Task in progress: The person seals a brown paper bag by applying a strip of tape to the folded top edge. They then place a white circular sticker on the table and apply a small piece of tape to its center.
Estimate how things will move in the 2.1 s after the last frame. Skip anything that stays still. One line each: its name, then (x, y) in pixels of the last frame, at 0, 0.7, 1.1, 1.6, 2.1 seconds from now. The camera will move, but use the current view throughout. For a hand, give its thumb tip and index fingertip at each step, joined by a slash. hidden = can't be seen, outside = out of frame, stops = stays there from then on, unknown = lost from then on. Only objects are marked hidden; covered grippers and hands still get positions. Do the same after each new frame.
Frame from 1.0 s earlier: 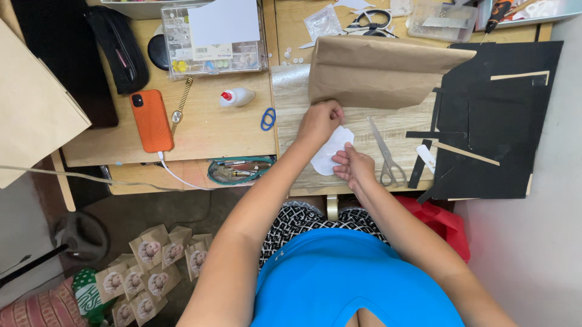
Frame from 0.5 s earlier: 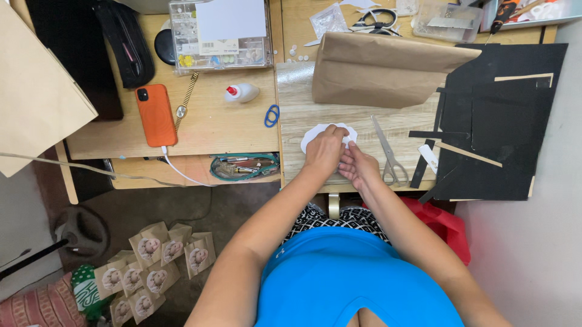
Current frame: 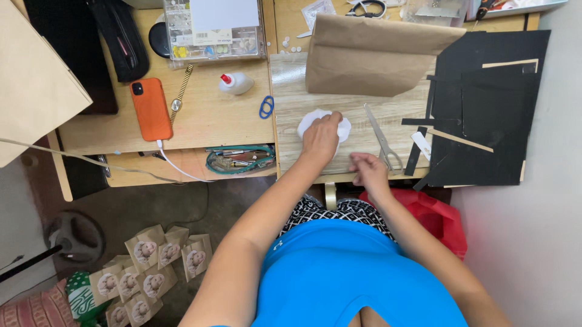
left hand: (332, 130)/(339, 121) (317, 177)/(314, 178) (328, 191)/(326, 186) (331, 180)/(329, 178) (330, 168)/(329, 165)
right hand: (357, 157)/(354, 154) (337, 192)/(337, 188) (332, 214)/(335, 210) (333, 201)/(335, 209) (328, 205)/(331, 209)

